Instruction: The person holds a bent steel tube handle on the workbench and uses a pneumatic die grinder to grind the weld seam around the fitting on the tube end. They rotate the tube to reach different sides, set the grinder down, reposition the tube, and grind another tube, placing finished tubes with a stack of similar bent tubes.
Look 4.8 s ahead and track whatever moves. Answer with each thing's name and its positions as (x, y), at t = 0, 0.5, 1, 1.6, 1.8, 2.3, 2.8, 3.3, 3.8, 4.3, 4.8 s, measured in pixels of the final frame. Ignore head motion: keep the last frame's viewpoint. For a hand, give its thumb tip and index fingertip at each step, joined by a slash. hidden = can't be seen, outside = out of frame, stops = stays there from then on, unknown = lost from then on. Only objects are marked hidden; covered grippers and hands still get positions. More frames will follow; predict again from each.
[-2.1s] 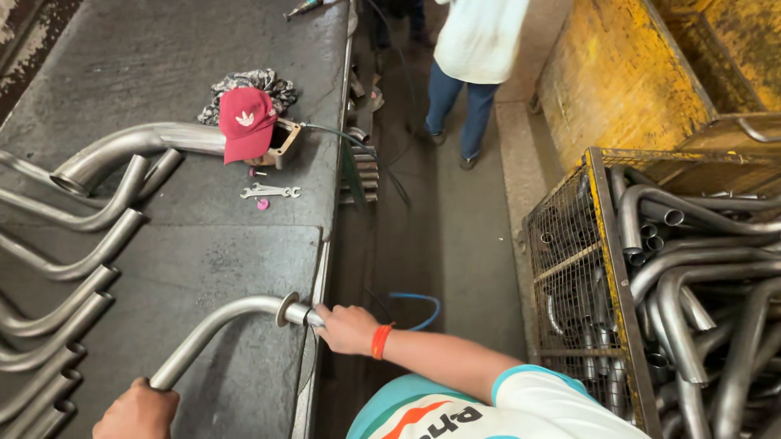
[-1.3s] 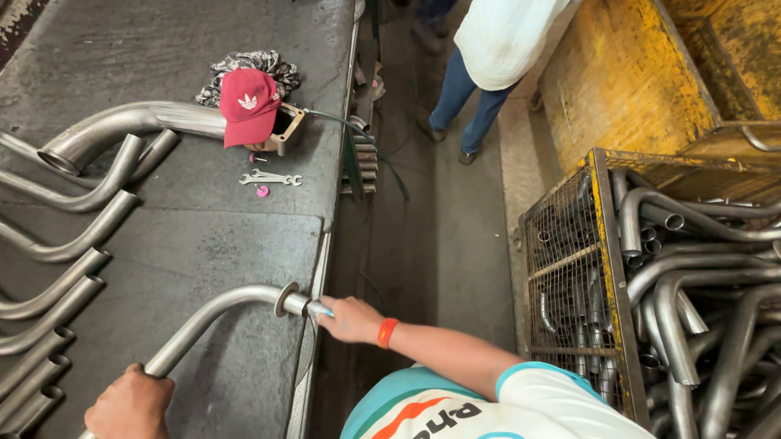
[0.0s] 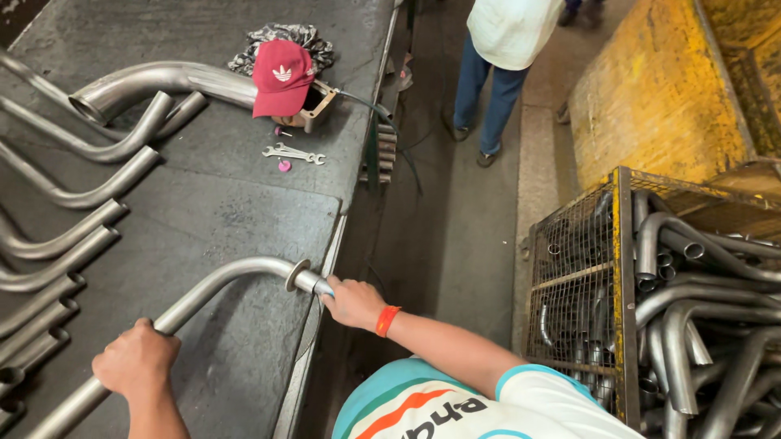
bent steel tube with flange: (177, 316) (189, 319) (192, 320) (184, 323) (183, 323) (177, 326) (171, 328) (167, 328) (173, 332) (176, 324) (178, 325)
pneumatic die grinder with pink stone: (325, 289) (332, 292) (338, 298) (331, 299) (332, 299) (332, 298) (331, 305) (325, 302) (331, 304) (324, 299) (330, 300)
left hand: (158, 342)/(152, 340) (168, 346)/(166, 341) (173, 347)/(169, 345) (164, 352)/(159, 348) (165, 349)/(159, 346) (159, 353)/(153, 348) (149, 355)/(145, 352) (145, 355)/(141, 353) (149, 361)/(147, 356) (154, 351)/(149, 350) (157, 353)/(152, 351)
right hand: (323, 299)/(331, 288) (328, 299)/(330, 293) (333, 297)/(335, 301) (329, 307)/(334, 302) (330, 308)/(335, 298) (328, 310)/(330, 305) (329, 313)/(332, 309) (324, 309)/(329, 299) (328, 314)/(331, 305) (323, 311)/(328, 290) (326, 308)/(332, 301)

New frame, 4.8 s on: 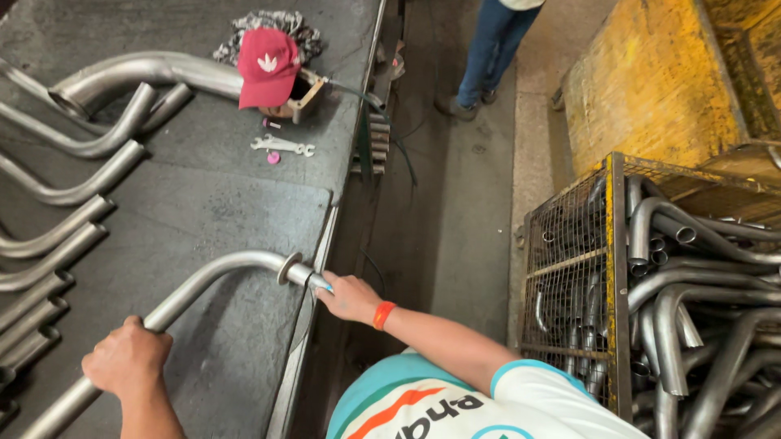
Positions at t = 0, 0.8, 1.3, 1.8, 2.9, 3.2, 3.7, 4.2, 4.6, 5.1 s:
bent steel tube with flange: (168, 311) (190, 308) (199, 308) (200, 306) (199, 310) (197, 310) (197, 310) (195, 306) stops
pneumatic die grinder with pink stone: (321, 283) (322, 282) (326, 282) (329, 277) (334, 282) (335, 279) (338, 279) (335, 276) (342, 276) (341, 273)
left hand: (148, 339)/(143, 337) (177, 321)/(174, 316) (188, 324)/(184, 318) (188, 323)/(186, 317) (188, 326)/(184, 322) (188, 328)/(182, 323) (190, 332)/(181, 326) (184, 331)/(178, 324) stops
right hand: (317, 290)/(323, 284) (315, 286)/(320, 272) (320, 287)/(323, 271) (324, 283)/(328, 270) (329, 287)/(331, 276) (331, 284)/(333, 276) (334, 285)/(339, 281) (335, 284)/(342, 275) (338, 280)/(337, 280) (339, 278)/(344, 275)

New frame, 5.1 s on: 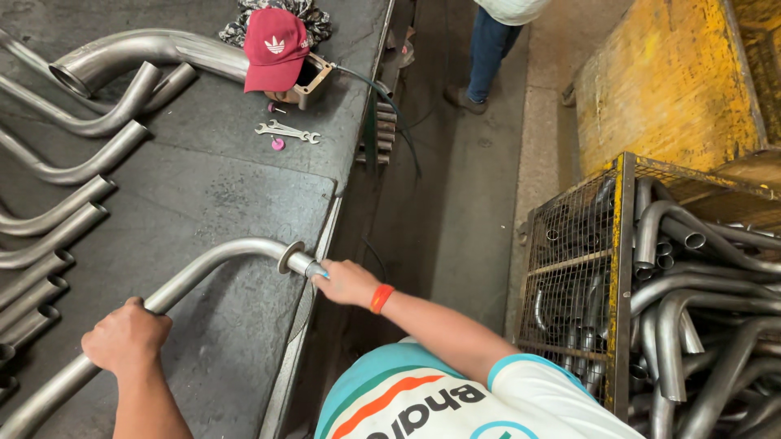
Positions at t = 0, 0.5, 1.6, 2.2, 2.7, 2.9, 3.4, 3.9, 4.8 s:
bent steel tube with flange: (165, 298) (165, 296) (163, 290) (163, 296) (60, 258) (147, 321) (136, 312) (140, 335) (190, 298)
pneumatic die grinder with pink stone: (318, 272) (314, 270) (317, 265) (340, 282) (387, 253) (386, 249) (360, 241) (280, 243) (335, 237)
left hand: (148, 322)/(144, 316) (148, 322)/(143, 316) (146, 314)/(142, 309) (142, 319)/(135, 311) (75, 315)/(52, 300) (101, 256)/(78, 249) (116, 308)/(114, 306) (152, 312)/(163, 306) (176, 315)/(175, 313)
right hand: (315, 278)/(322, 274) (311, 278)/(321, 270) (311, 269)/(314, 267) (336, 296)/(339, 289) (377, 267)/(383, 247) (375, 263)/(383, 239) (346, 255)/(357, 235) (269, 258)/(279, 231) (326, 250)/(336, 232)

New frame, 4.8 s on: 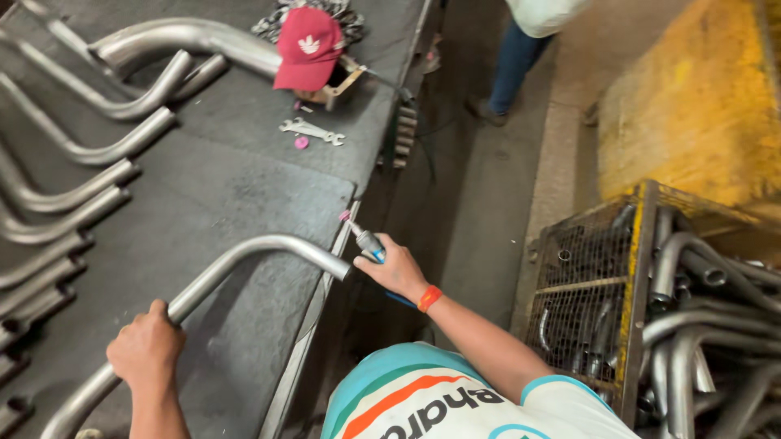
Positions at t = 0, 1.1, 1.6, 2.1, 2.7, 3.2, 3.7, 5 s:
bent steel tube with flange: (183, 305) (202, 279) (197, 279) (200, 280) (197, 282) stops
pneumatic die grinder with pink stone: (370, 245) (393, 282) stops
left hand: (164, 325)/(163, 322) (189, 294)/(186, 287) (184, 295)/(181, 292) (186, 294)/(182, 290) (187, 299)/(181, 295) (183, 297)/(180, 294) stops
right hand: (358, 260)/(371, 238) (393, 291)/(390, 261) (388, 292)/(381, 263) stops

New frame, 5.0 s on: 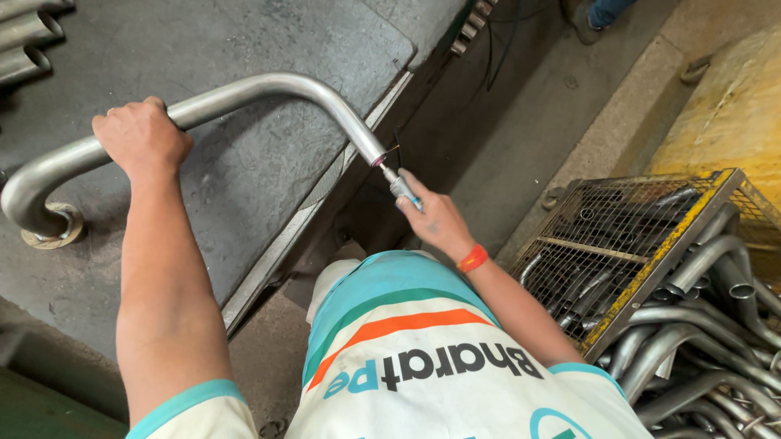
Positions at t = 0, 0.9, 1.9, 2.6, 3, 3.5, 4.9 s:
pneumatic die grinder with pink stone: (404, 193) (404, 194) (399, 197) (397, 199) (408, 190) (414, 186) (421, 187)
right hand: (399, 201)/(402, 169) (402, 199)/(406, 166) (396, 205)/(396, 169) (393, 206)/(394, 172) (404, 196)/(409, 167) (414, 194)/(417, 166) (418, 196)/(424, 168)

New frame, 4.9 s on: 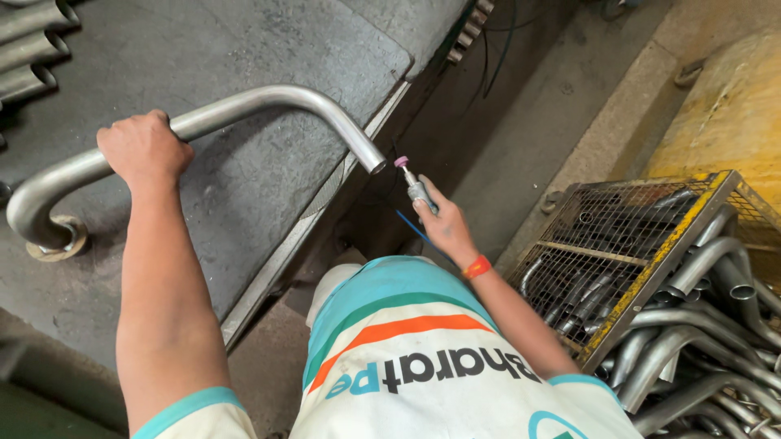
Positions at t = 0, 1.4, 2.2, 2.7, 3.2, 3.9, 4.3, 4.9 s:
bent steel tube with flange: (185, 127) (113, 139) outside outside outside hidden hidden hidden
pneumatic die grinder with pink stone: (420, 194) (279, 40) (279, 40) (279, 40) (279, 40) (279, 40) (279, 40) (285, 20)
left hand: (170, 143)/(164, 133) (106, 169)/(79, 151) outside (635, 295)/(651, 280) (504, 281)/(503, 262) (435, 259)/(431, 247) (348, 191)/(345, 175) outside
right hand: (416, 202)/(422, 175) (313, 187)/(330, 155) outside outside outside (676, 431)/outside (601, 247)/(629, 244) (212, 9)/outside

